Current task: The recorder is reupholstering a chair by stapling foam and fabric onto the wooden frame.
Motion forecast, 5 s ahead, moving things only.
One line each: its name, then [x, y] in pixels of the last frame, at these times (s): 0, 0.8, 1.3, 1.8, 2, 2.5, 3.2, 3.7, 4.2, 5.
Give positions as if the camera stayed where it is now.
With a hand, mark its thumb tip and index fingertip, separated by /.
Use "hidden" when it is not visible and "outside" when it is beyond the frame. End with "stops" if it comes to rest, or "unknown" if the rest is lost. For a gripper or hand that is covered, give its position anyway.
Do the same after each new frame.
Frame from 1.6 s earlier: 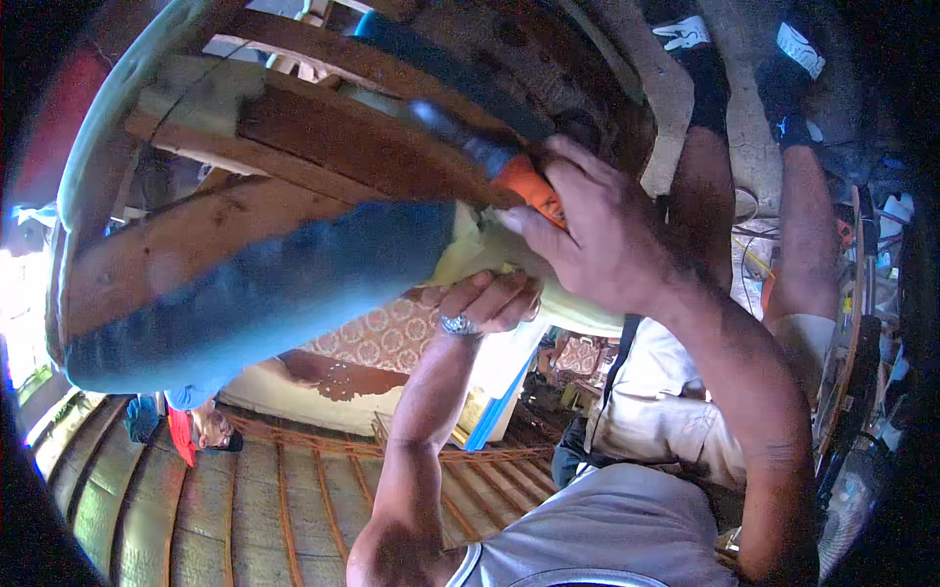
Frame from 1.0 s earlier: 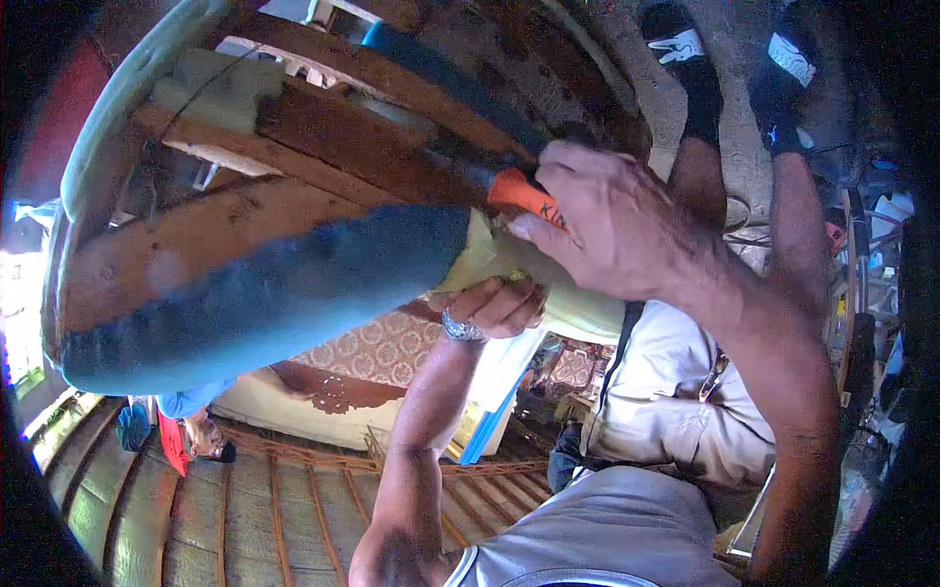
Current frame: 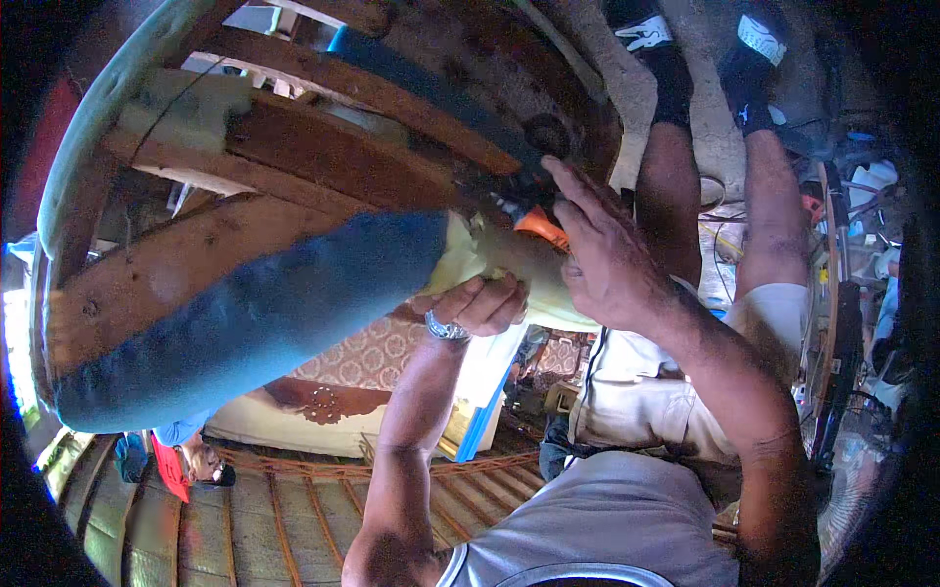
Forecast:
orange and black pliers: [535, 217] [508, 181] [504, 166] [672, 220] [572, 170] [653, 177] [620, 323] [635, 305] [615, 299] [609, 315]
right hand: [570, 243]/[559, 206] [543, 212]/[543, 163] [544, 189]/[560, 159] [645, 256]/[653, 234] [589, 206]/[591, 158] [664, 220]/[672, 193] [641, 358]/[640, 335] [647, 334]/[652, 310] [626, 326]/[624, 303] [611, 332]/[593, 339]

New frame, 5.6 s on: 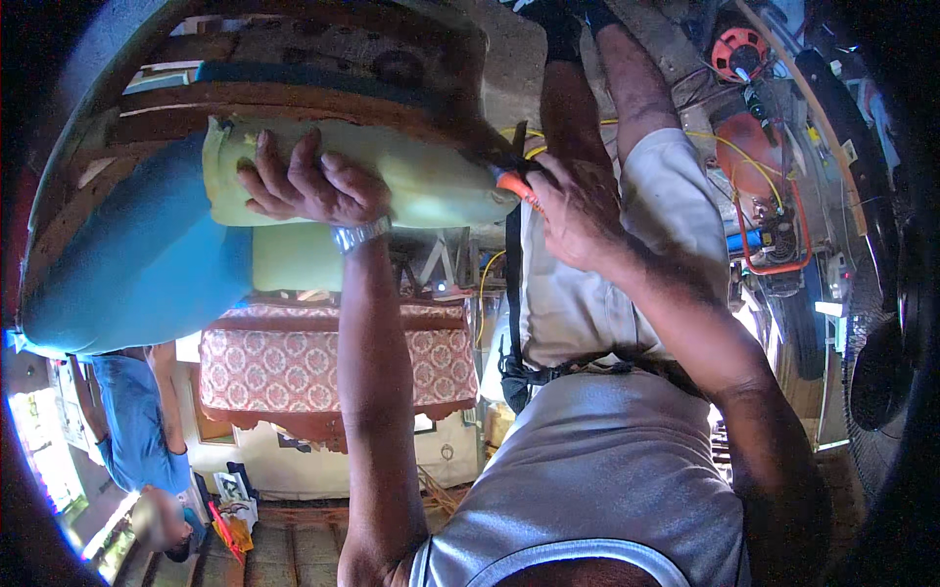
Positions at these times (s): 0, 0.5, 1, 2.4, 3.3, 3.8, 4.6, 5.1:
orange and black pliers: [511, 179] [486, 163] [496, 135] [446, 175] [478, 160] [479, 134] [508, 177] [506, 179]
right hand: [548, 213]/[529, 179] [506, 194]/[507, 176] [517, 172]/[525, 133] [443, 206]/[456, 222] [511, 176]/[498, 149] [507, 142]/[495, 123] [544, 209]/[529, 186] [532, 228]/[528, 204]

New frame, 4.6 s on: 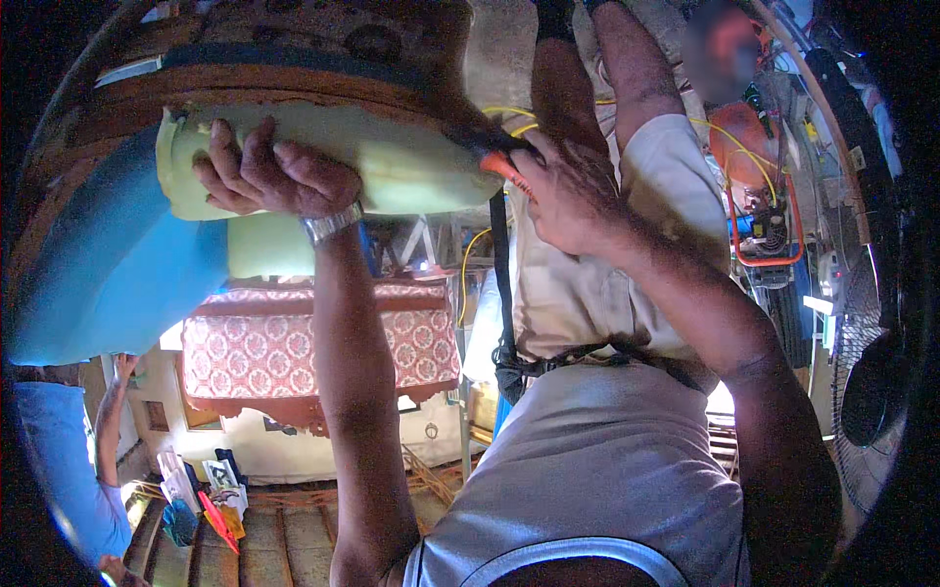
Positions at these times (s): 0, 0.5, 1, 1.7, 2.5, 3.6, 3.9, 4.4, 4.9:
orange and black pliers: [496, 160] [495, 162] [539, 149] [513, 121] [503, 122] [453, 128] [446, 128] [444, 120] [482, 123]
left hand: [288, 148]/[269, 118] [297, 143]/[278, 118] [294, 145]/[278, 117] [197, 181]/[153, 184] [187, 180]/[151, 176] [196, 173]/[156, 173] [200, 175]/[157, 173] stops
right hand: [535, 195]/[519, 170] [521, 215]/[517, 188] [528, 193]/[527, 182] [548, 154]/[537, 121] [497, 135]/[514, 143] [484, 158]/[474, 125] [476, 157]/[460, 117] [458, 145]/[472, 124] [477, 152]/[473, 138]

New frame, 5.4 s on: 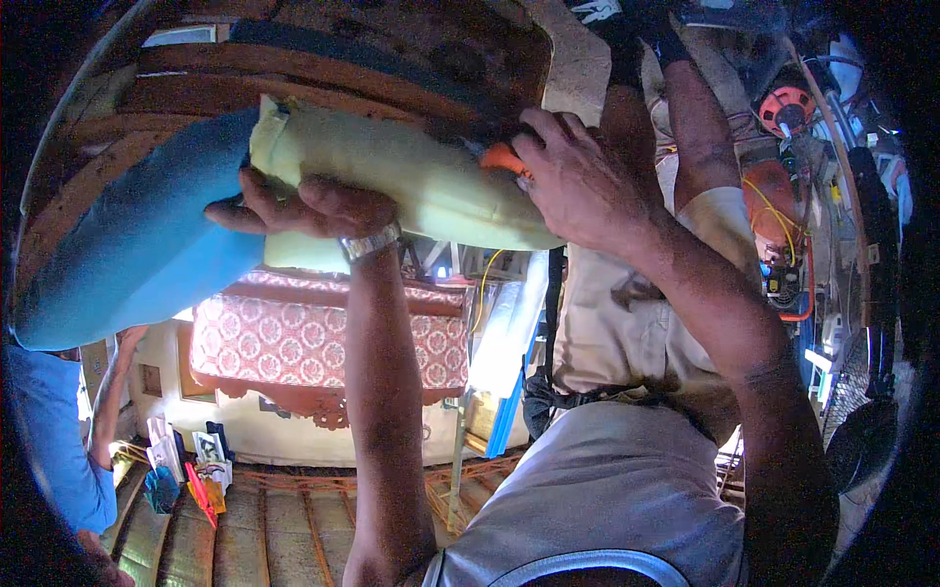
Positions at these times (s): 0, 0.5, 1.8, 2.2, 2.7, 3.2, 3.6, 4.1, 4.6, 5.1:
orange and black pliers: [502, 154] [529, 187] [459, 140] [446, 137] [458, 122] [484, 127] [473, 117] [462, 112] [465, 124] [441, 122]
right hand: [529, 181]/[527, 148] [537, 197]/[518, 209] [500, 162]/[492, 129] [463, 177]/[492, 173] [501, 146]/[495, 112] [490, 156]/[497, 166] [503, 143]/[497, 104] [497, 134]/[505, 101] [496, 154]/[487, 111] [477, 145]/[476, 110]

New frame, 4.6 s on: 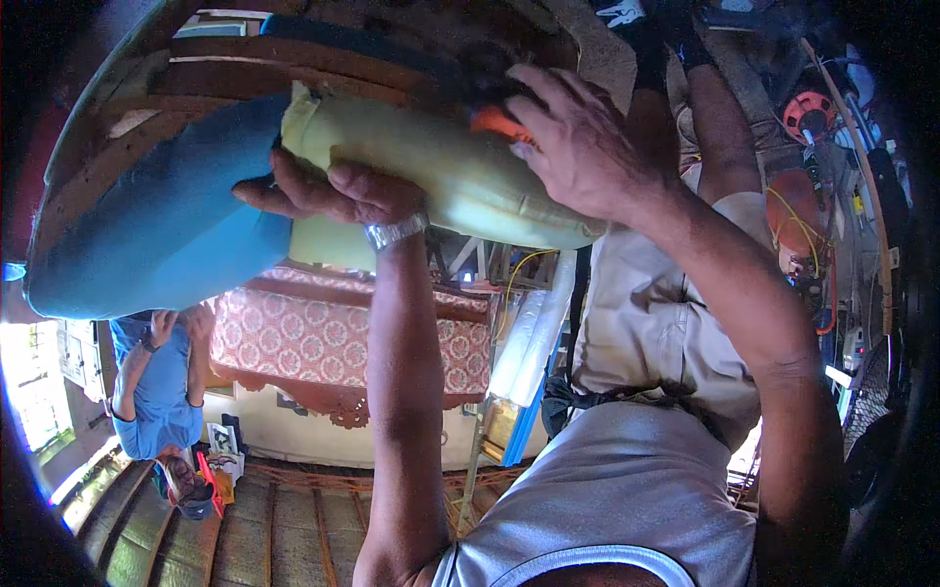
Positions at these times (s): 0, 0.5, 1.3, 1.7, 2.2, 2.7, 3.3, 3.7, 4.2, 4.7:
orange and black pliers: [495, 117] [472, 115] [536, 114] [492, 119] [489, 128] [564, 113] [496, 111] [495, 108] [488, 124] [490, 128]
right hand: [525, 148]/[517, 105] [506, 139]/[506, 104] [551, 148]/[544, 115] [533, 130]/[516, 106] [503, 179]/[512, 155] [559, 148]/[548, 123] [546, 132]/[537, 101] [531, 132]/[543, 110] [529, 149]/[524, 118] [487, 171]/[514, 158]

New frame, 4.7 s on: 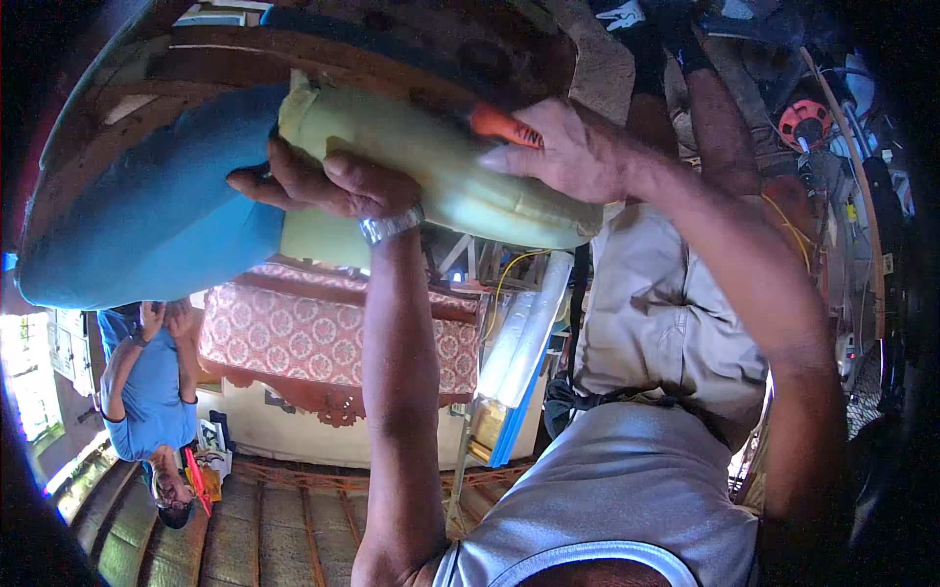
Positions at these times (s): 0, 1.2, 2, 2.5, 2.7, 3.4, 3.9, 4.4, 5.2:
orange and black pliers: [495, 122] [547, 163] [788, 174] [861, 236] [872, 240] hidden hidden hidden hidden
left hand: [337, 163]/[268, 137] [338, 165]/[272, 139] [374, 163]/[328, 146] [568, 235]/[566, 225] [560, 235]/[556, 220] [340, 218]/[334, 163] [261, 254]/[281, 247] [50, 268]/[64, 254] unknown
right hand: [492, 164]/[518, 153] [584, 197]/[569, 167] [796, 215]/[799, 187] [841, 285]/[849, 263] [849, 296]/[861, 246] unknown

